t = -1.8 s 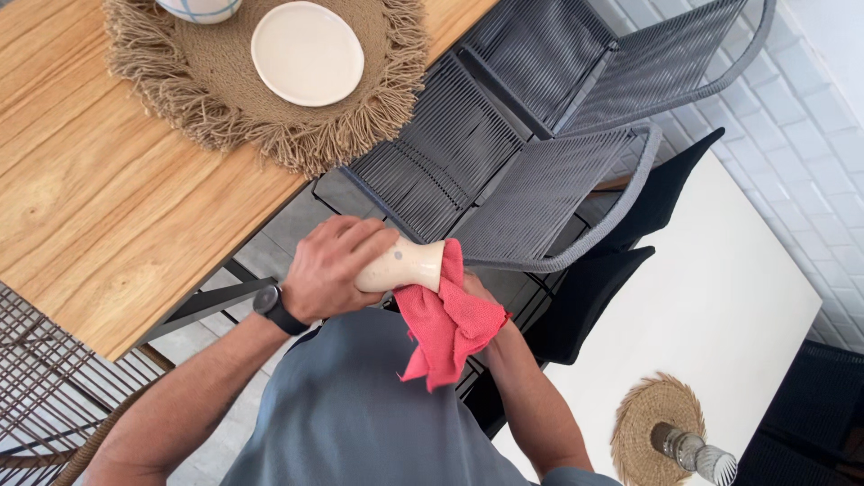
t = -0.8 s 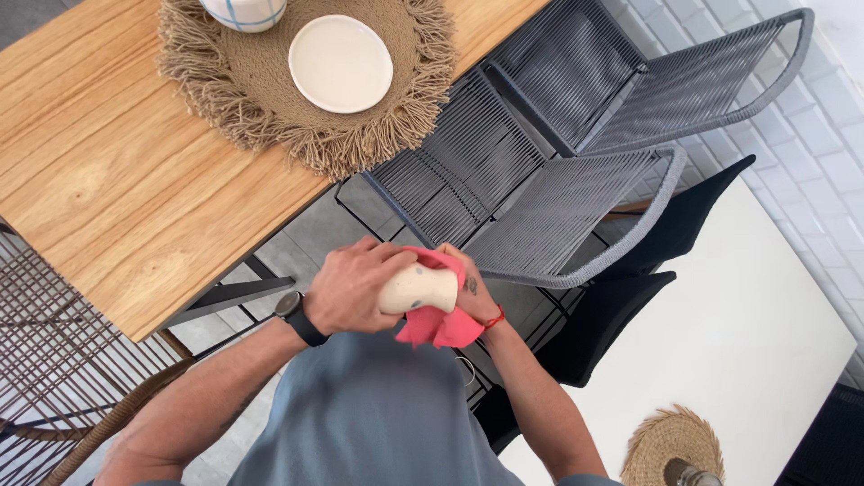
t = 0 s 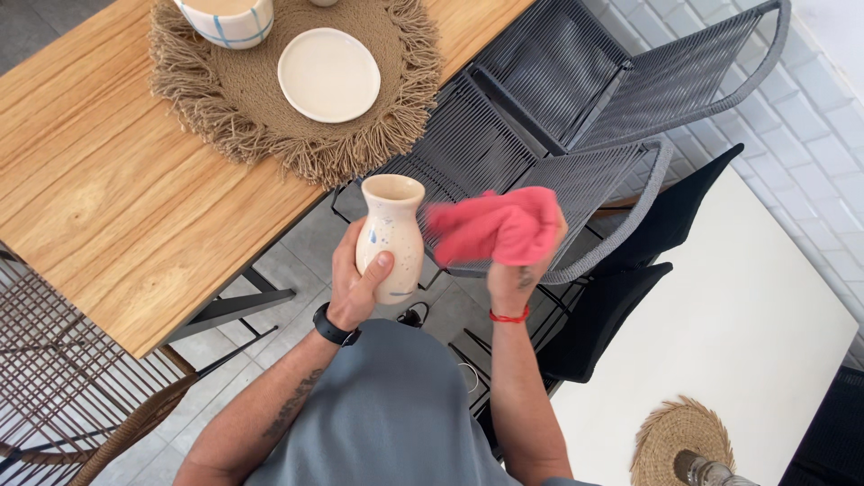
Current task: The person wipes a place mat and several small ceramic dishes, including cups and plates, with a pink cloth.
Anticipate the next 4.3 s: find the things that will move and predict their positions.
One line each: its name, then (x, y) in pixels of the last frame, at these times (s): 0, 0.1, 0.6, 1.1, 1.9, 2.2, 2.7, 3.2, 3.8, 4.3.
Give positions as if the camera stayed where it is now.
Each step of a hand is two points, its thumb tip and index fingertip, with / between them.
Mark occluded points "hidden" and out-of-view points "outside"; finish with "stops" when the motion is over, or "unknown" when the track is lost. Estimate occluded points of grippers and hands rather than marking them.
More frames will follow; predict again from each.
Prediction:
cream ceramic vase: (390, 240) (393, 236) (408, 257) (425, 263) (218, 167) (213, 154) (246, 101) (258, 92) (265, 85) (282, 97)
pink cloth: (497, 227) (482, 220) (445, 212) (386, 214) (430, 237) (401, 179) (403, 158) (400, 162) (401, 163) (413, 255)
small white ceramic plate: (329, 76) (329, 76) (329, 76) (329, 76) (329, 76) (329, 76) (338, 87) (354, 79) stops
left hand: (386, 251)/(383, 217) (385, 245)/(381, 209) (386, 222)/(425, 250) (448, 302)/(414, 227) (266, 191)/(191, 136) (261, 181)/(179, 128) (293, 125)/(214, 77) (301, 111)/(230, 72) (314, 114)/(225, 64) (301, 172)/(204, 124)
right hand: (503, 220)/(538, 193) (500, 219)/(530, 194) (422, 261)/(422, 244) (399, 285)/(403, 256) (440, 226)/(420, 203) (386, 119)/(409, 157) (386, 101)/(395, 119) (394, 105)/(398, 119) (395, 99)/(394, 110) (406, 196)/(409, 212)

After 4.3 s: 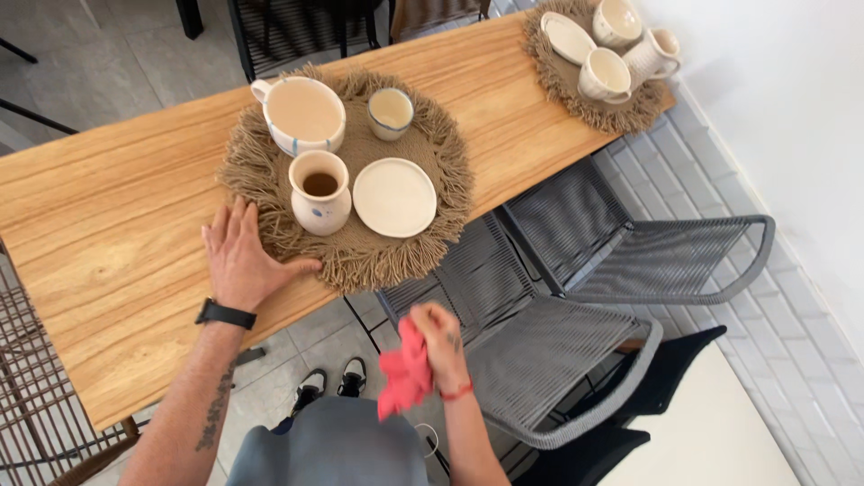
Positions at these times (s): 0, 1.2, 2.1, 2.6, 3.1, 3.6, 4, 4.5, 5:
pink cloth: (405, 369) (318, 426) outside outside outside outside outside outside outside
left hand: (324, 267)/(253, 203) (301, 450)/(282, 448) outside outside outside outside outside outside outside
right hand: (413, 308)/(412, 324) (305, 360)/(304, 396) outside outside outside outside outside outside outside

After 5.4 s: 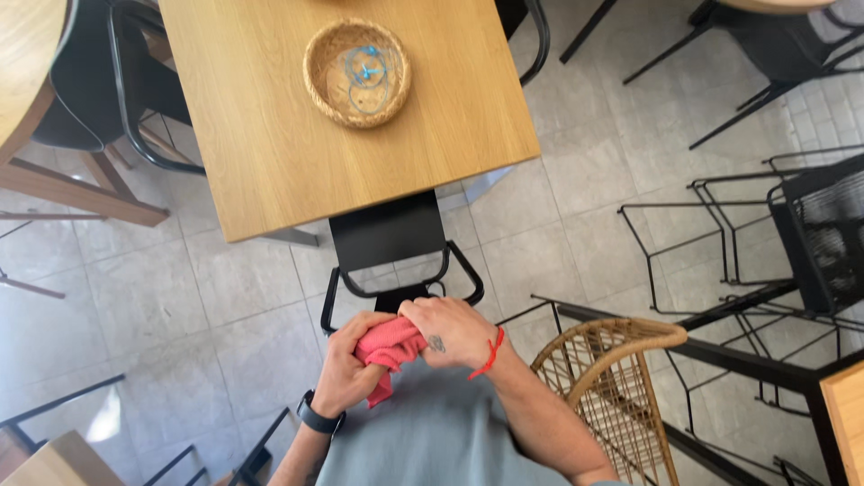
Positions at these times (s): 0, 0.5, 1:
pink cloth: (389, 347) (414, 306) (530, 217)
left hand: (385, 356)/(397, 322) (404, 318)/(415, 285) (516, 235)/(517, 203)
right hand: (429, 342)/(419, 328) (451, 298)/(437, 292) (548, 210)/(528, 197)

